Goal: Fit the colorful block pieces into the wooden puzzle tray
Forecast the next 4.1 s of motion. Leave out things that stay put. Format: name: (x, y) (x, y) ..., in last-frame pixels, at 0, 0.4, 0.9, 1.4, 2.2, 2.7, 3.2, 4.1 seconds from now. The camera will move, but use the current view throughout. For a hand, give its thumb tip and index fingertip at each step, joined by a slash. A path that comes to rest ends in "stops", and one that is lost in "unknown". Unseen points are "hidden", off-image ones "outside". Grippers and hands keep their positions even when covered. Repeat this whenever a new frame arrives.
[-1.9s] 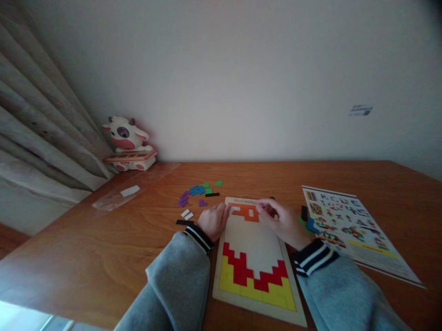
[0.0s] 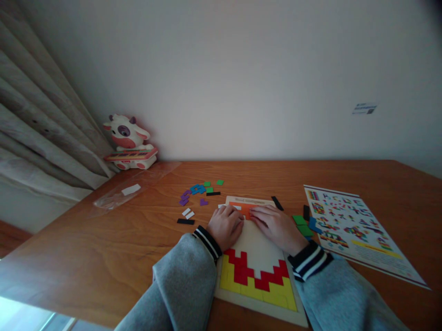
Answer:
blue L-shaped block: (201, 190) (201, 190) (201, 190) (201, 190) (202, 198) (204, 198) (211, 199) (235, 219)
left hand: (242, 223)/(243, 221) (241, 223)/(244, 220) (238, 218)/(241, 216) (202, 199)/(201, 191) (201, 199)/(201, 193) (201, 199)/(203, 195) (212, 200)/(217, 192) (229, 223)/(237, 220)
right hand: (254, 218)/(247, 216) (273, 200)/(267, 194) (276, 200)/(272, 194) (275, 201)/(271, 194) (272, 202)/(270, 195) stops

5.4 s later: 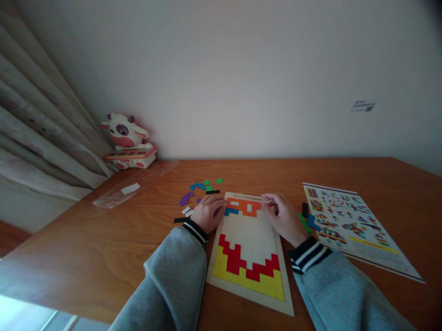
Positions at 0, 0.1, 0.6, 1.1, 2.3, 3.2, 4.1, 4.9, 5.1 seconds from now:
blue L-shaped block: (200, 186) (200, 186) (200, 187) (202, 194) (242, 214) (238, 219) (241, 215) stops
left hand: (223, 207)/(228, 203) (213, 199)/(220, 194) (203, 193)/(205, 190) (202, 196)/(206, 189) (244, 217)/(241, 213) (233, 219)/(237, 216) (233, 219)/(236, 219) (236, 223)/(239, 219) (236, 223)/(239, 218)
right hand: (264, 203)/(262, 197) (264, 203)/(262, 197) (265, 202)/(263, 197) (265, 203)/(263, 196) (251, 217)/(247, 206) (246, 224)/(239, 225) (245, 218)/(243, 214) (253, 214)/(251, 214) (254, 213)/(251, 214)

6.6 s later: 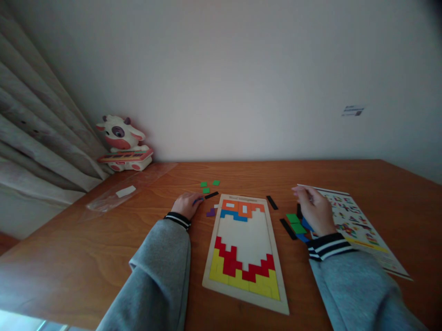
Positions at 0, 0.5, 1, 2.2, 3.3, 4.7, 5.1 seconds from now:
blue L-shaped block: (197, 199) (207, 198) (240, 223) (251, 222) (253, 218) stops
left hand: (201, 200)/(203, 197) (212, 200)/(211, 195) (247, 223)/(241, 217) (248, 234)/(252, 223) (248, 235)/(251, 225) (247, 235)/(249, 224) (241, 226)/(243, 216)
right hand: (300, 188)/(294, 189) (296, 188)/(290, 188) (243, 228)/(239, 222) (255, 223)/(254, 221) (254, 222)/(253, 215) (293, 223)/(292, 217) (285, 219)/(286, 214)

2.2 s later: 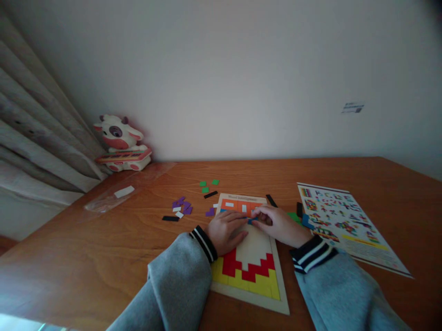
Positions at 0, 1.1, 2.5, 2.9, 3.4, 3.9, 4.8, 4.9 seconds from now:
purple T-shaped block: (211, 212) (211, 212) (211, 212) (211, 212) (212, 212) (214, 211) (225, 211) (235, 214)
left hand: (246, 233)/(251, 222) (247, 235)/(250, 224) (246, 235)/(248, 223) (240, 225)/(242, 215) (220, 209)/(223, 204) (212, 203)/(215, 200) (227, 213)/(226, 209) (236, 219)/(237, 215)
right hand: (254, 222)/(253, 220) (253, 221)/(252, 214) (292, 222)/(292, 215) (285, 217)/(285, 213) (256, 218)/(257, 213) (257, 214)/(257, 213) (255, 211)/(255, 206) (247, 223)/(246, 215)

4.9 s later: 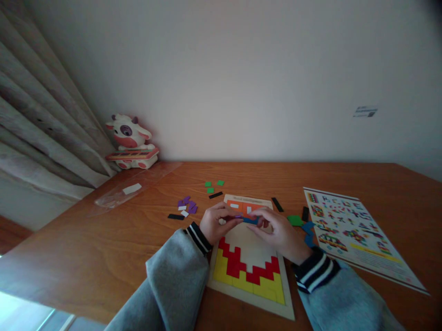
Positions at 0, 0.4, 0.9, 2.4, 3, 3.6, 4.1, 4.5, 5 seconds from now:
purple T-shaped block: (240, 216) (251, 219) (266, 213) (264, 213) (264, 212) (265, 218) stops
left hand: (241, 221)/(241, 217) (244, 225)/(247, 217) (230, 218)/(233, 213) (234, 222)/(238, 218) (230, 216)/(236, 212) (237, 225)/(243, 221) (222, 214)/(226, 208) (220, 225)/(223, 220) (214, 229)/(216, 221)
right hand: (251, 225)/(251, 217) (253, 224)/(255, 225) (272, 215)/(268, 217) (266, 219)/(266, 221) (271, 214)/(267, 210) (258, 219)/(264, 212) (278, 207)/(276, 205) (270, 224)/(268, 220) (275, 232)/(273, 228)

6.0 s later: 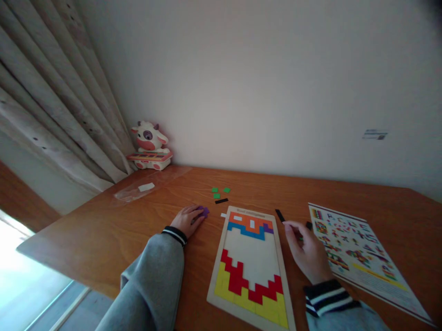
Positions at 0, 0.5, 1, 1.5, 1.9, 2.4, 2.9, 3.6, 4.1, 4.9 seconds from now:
purple block: (203, 210) (202, 212) (200, 214) (204, 219) (237, 233) (262, 247) (292, 237) (277, 230) (272, 234) (270, 239)
purple block: (204, 213) (204, 217) (204, 219) (203, 221) (234, 233) (254, 244) (250, 222) (252, 225) (252, 225) (255, 229)
left hand: (203, 217)/(204, 211) (205, 219)/(205, 214) (204, 222)/(205, 218) (206, 218)/(209, 219) (238, 236)/(241, 231) (251, 249)/(253, 244) (256, 224)/(258, 221) (255, 226)/(258, 225) (256, 228)/(258, 220) (262, 232)/(264, 229)
right hand: (286, 228)/(284, 226) (289, 230)/(286, 227) (291, 229)/(288, 227) (288, 229)/(284, 228) (271, 245)/(267, 235) (267, 252)/(267, 254) (296, 234)/(302, 243) (278, 229)/(273, 227) (272, 243)/(266, 236) (273, 247)/(272, 242)

